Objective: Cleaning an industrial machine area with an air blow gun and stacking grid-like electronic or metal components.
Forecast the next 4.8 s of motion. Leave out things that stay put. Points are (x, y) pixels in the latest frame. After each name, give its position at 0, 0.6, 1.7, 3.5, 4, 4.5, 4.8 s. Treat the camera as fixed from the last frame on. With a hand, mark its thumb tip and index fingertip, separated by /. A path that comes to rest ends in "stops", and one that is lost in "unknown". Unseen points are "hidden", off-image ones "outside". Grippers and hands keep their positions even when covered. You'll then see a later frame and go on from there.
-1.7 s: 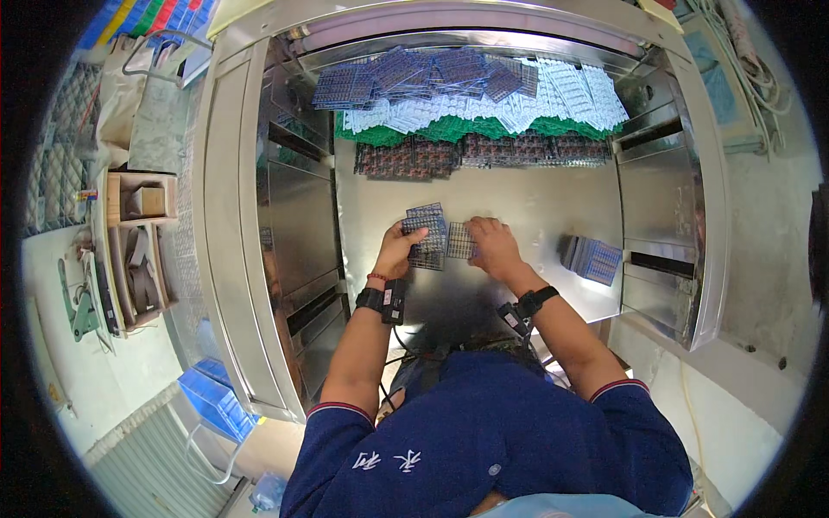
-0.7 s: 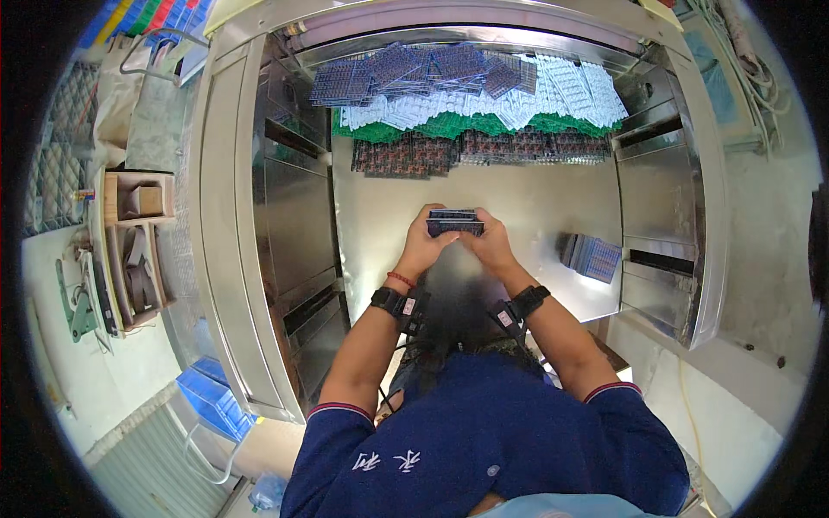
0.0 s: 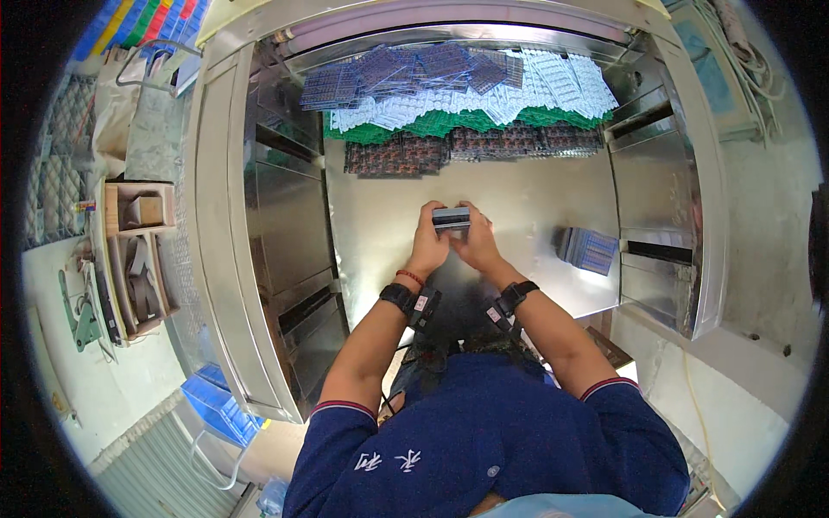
stack of blue grid circuit boards: (451, 219) (453, 225) (451, 264) (554, 258) (552, 271) (589, 248) (584, 253)
left hand: (446, 230)/(439, 205) (454, 232)/(443, 221) (439, 269)/(464, 250) (532, 273)/(543, 243) (540, 271)/(550, 260) (568, 234)/(564, 237) (591, 230)/(583, 235)
right hand: (455, 233)/(463, 204) (450, 251)/(474, 208) (458, 285)/(455, 238) (532, 282)/(569, 243) (537, 294)/(575, 257) (583, 254)/(621, 247) (602, 243)/(603, 243)

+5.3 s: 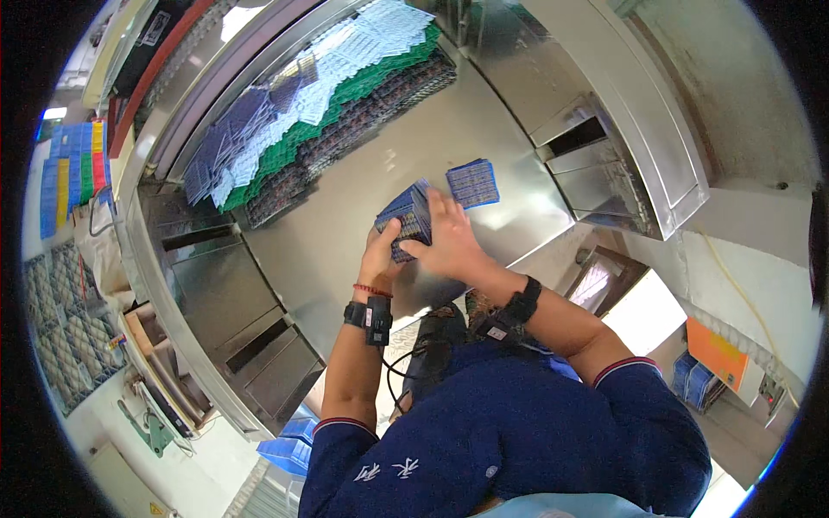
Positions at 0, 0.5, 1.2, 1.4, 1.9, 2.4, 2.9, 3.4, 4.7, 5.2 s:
stack of blue grid circuit boards: (407, 220) (380, 254) (375, 253) (373, 256) (381, 263) (491, 300) (606, 372) (662, 376) (641, 348) (643, 347)
left hand: (396, 218)/(407, 205) (404, 278)/(361, 227) (397, 269)/(367, 229) (396, 267)/(367, 229) (399, 272)/(372, 233) (466, 302)/(480, 268) (587, 354)/(588, 331) (663, 359)/(660, 349) (638, 341)/(636, 337) (638, 339)/(643, 320)
right hand: (403, 250)/(436, 190) (407, 268)/(391, 210) (406, 278)/(384, 212) (400, 268)/(367, 224) (406, 278)/(380, 234) (490, 309)/(491, 273) (585, 382)/(595, 346) (624, 419)/(633, 421) (622, 407)/(630, 414) (623, 407)/(629, 414)

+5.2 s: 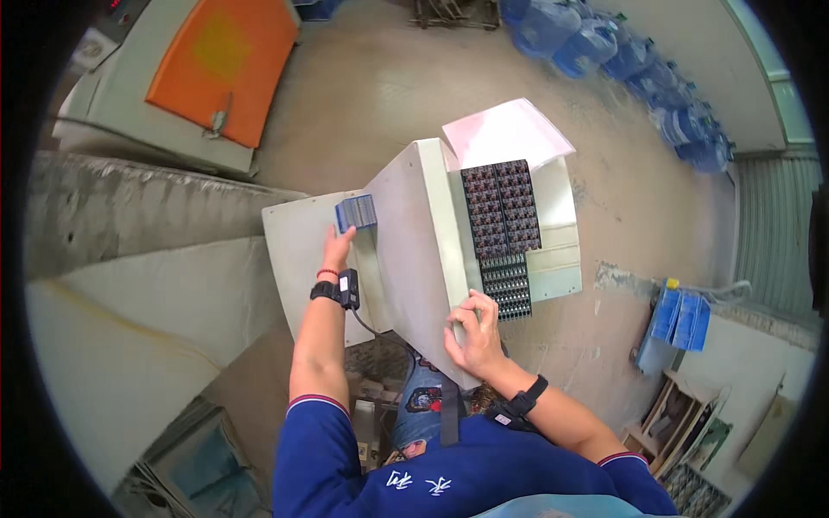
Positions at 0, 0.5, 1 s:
left hand: (354, 227)/(332, 223) (351, 402)/(352, 391) (454, 514)/(449, 505)
right hand: (450, 330)/(453, 317) (438, 300)/(435, 282) (427, 329)/(417, 305)

